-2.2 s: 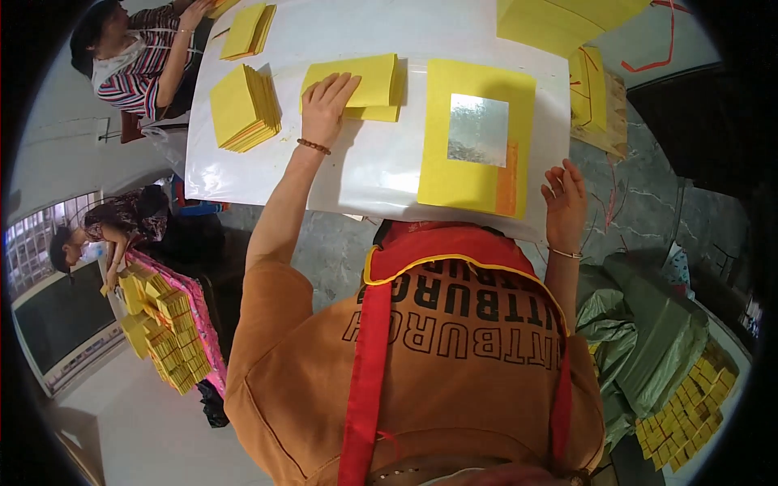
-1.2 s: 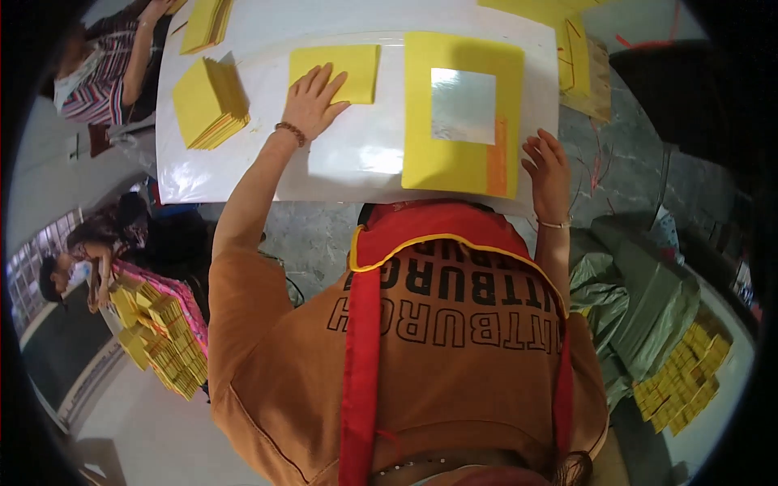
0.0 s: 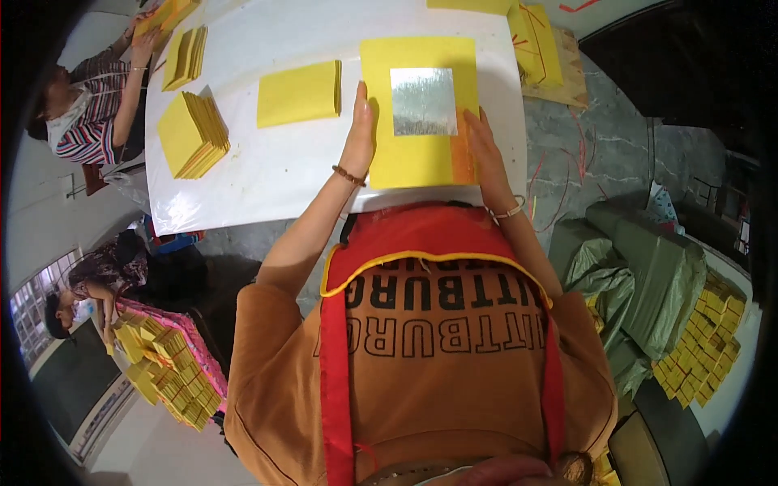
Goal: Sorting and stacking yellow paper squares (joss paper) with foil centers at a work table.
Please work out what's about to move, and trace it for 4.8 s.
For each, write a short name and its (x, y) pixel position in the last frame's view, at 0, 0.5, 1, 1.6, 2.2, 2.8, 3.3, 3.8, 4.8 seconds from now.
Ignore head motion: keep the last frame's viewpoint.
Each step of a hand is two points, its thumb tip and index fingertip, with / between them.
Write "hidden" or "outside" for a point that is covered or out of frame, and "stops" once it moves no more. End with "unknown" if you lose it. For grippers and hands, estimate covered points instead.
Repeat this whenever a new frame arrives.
left hand: (364, 107)/(353, 88) (422, 183)/(428, 152) (423, 152)/(415, 151) (416, 149)/(416, 151) (418, 151)/(416, 152) (383, 147)/(393, 110) (384, 129)/(395, 108) (393, 137)/(393, 128) (394, 100)/(382, 59)
right hand: (473, 136)/(468, 114) (483, 134)/(468, 130) (486, 133)/(469, 134) (490, 130)/(473, 125) (492, 130)/(474, 125) (473, 152)/(473, 139) (478, 145)/(460, 127) (461, 147)/(456, 126) (461, 119)/(474, 95)

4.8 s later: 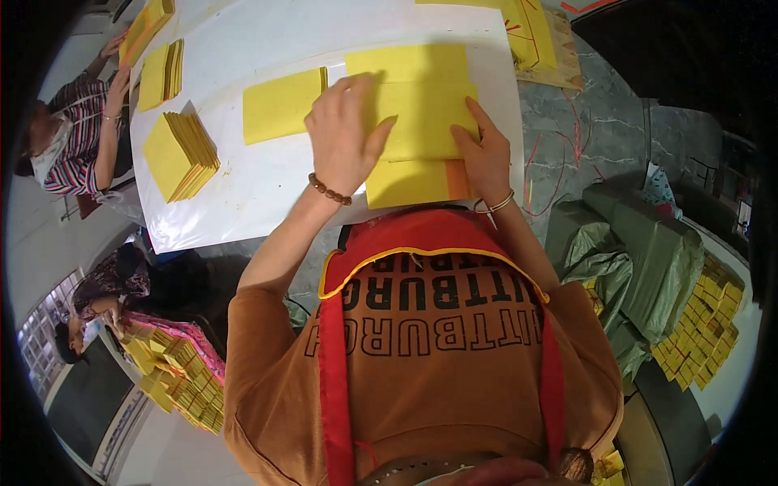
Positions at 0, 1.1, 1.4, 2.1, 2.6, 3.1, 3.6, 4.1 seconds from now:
folded yellow joss paper bundle: (417, 119) (421, 116) (406, 96) (284, 105) stops
left hand: (384, 117)/(370, 76) (418, 152)/(435, 121) (372, 129)/(398, 92) (286, 127)/(300, 97) (289, 134)/(302, 96) (421, 198)/(435, 167) (421, 175)/(421, 167) (414, 165)/(415, 164)
right hand: (455, 129)/(468, 102) (482, 157)/(472, 128) (503, 148)/(497, 128) unknown

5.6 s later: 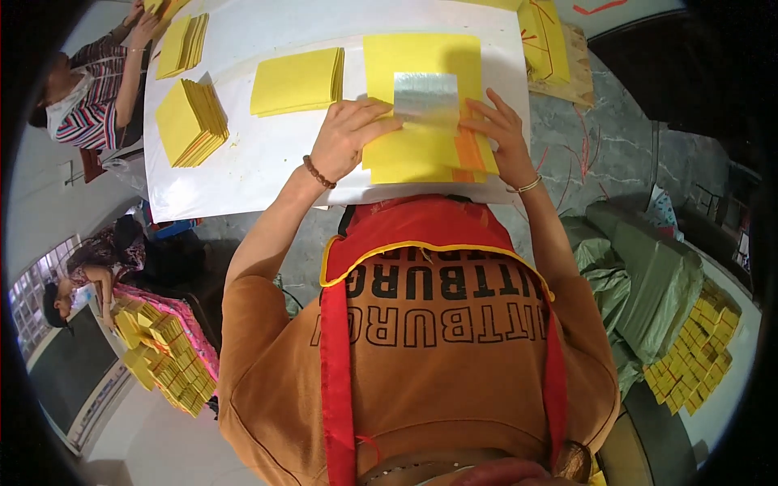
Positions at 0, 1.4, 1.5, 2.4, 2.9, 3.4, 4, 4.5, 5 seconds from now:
folded yellow joss paper bundle: (427, 103) (430, 95) (430, 96) (429, 100) (405, 79) (296, 77) (306, 79) (297, 78) (295, 78)
left hand: (373, 131)/(397, 122) (415, 91)/(406, 53) (427, 98)/(421, 58) (440, 136)/(450, 99) (403, 93)/(423, 62) (292, 87)/(310, 63) (304, 110)/(320, 75) (305, 107)/(317, 67) (422, 179)/(428, 153)
right hand: (484, 135)/(468, 124) (464, 114)/(470, 96) (464, 114)/(470, 95) (451, 167)/(455, 127) (528, 122)/(518, 107) (518, 130)/(510, 120) (524, 131)/(520, 120) (497, 131)/(497, 113) (476, 140)/(472, 130)

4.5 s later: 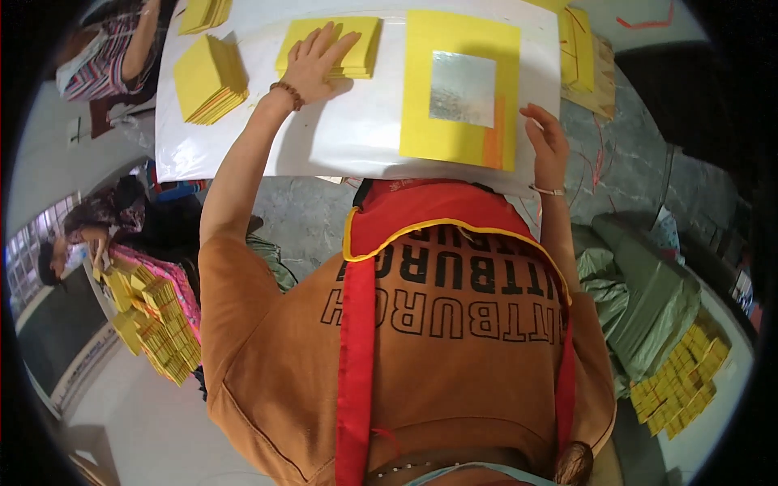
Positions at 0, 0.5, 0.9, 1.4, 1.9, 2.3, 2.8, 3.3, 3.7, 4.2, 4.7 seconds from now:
folded yellow joss paper bundle: (462, 89) (462, 89) (460, 82) (459, 84) (462, 83) (460, 78) (466, 53) (464, 54) (461, 57) (460, 56) (410, 12)
left hand: (332, 75)/(352, 35) (450, 159)/(459, 134) (453, 133)/(452, 128) (445, 127)/(444, 129) (436, 137)/(460, 104) (420, 107)/(431, 91) (425, 47)/(407, 60) (426, 42)/(414, 44) (476, 80)/(487, 49) (472, 93)/(484, 58) (400, 33)/(428, 3)
right hand: (528, 123)/(529, 106) (506, 129)/(503, 119) (508, 126)/(502, 119) (512, 123)/(504, 116) (499, 132)/(503, 120) (500, 116)/(503, 102) (504, 78)/(518, 54) (499, 75)/(508, 57) (496, 74)/(504, 57) (489, 123)/(487, 98) (540, 110)/(539, 96)

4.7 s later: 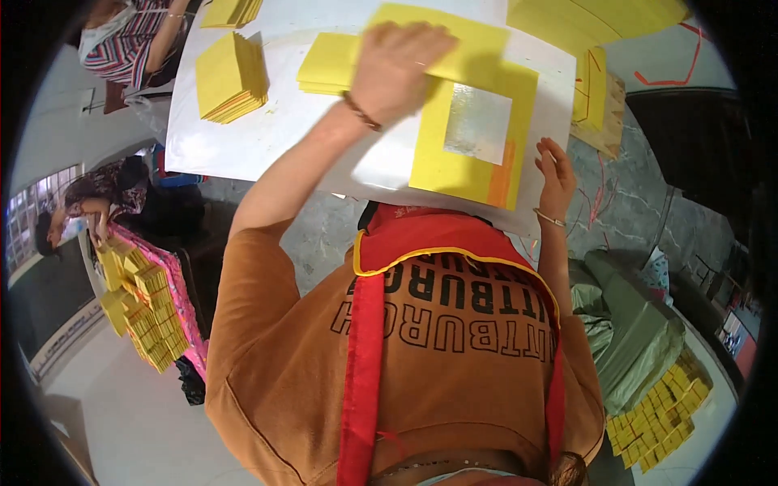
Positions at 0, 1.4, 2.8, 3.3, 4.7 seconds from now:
folded yellow joss paper bundle: (435, 46) (350, 61) stops
left hand: (423, 66)/(455, 40) (366, 109)/(398, 80) (453, 197)/(480, 179) (453, 190)/(474, 170) (458, 193)/(480, 175)
right hand: (546, 154)/(547, 139) (522, 162)/(522, 151) (520, 154)/(513, 145) (519, 152)/(510, 143) (518, 165)/(513, 149)

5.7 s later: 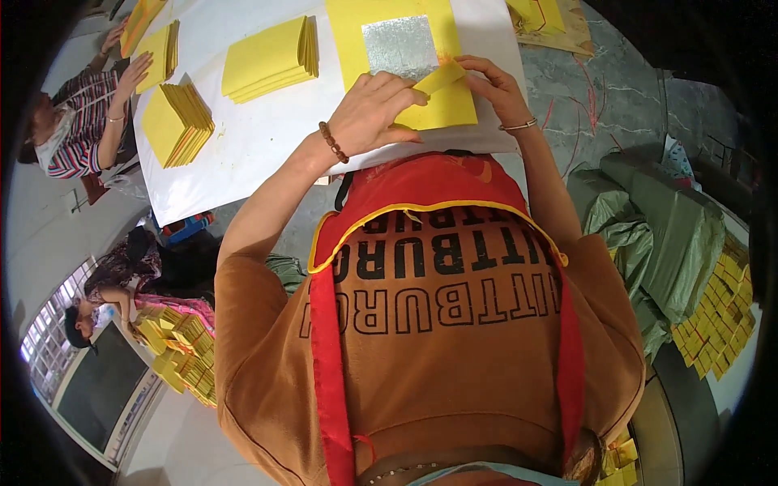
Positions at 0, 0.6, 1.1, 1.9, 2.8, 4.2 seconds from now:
folded yellow joss paper bundle: (397, 49) (399, 49) (398, 49) (400, 49) (415, 83) (404, 68)
left hand: (414, 138)/(421, 102) (419, 140)/(424, 103) (415, 130)/(421, 98) (393, 113)/(415, 84) (364, 106)/(362, 101) (428, 89)/(423, 46)
right hand: (467, 80)/(457, 66) (470, 78)/(458, 67) (471, 77)/(458, 67) (452, 93)/(443, 73) (466, 101)/(457, 92) (456, 72)/(458, 52)

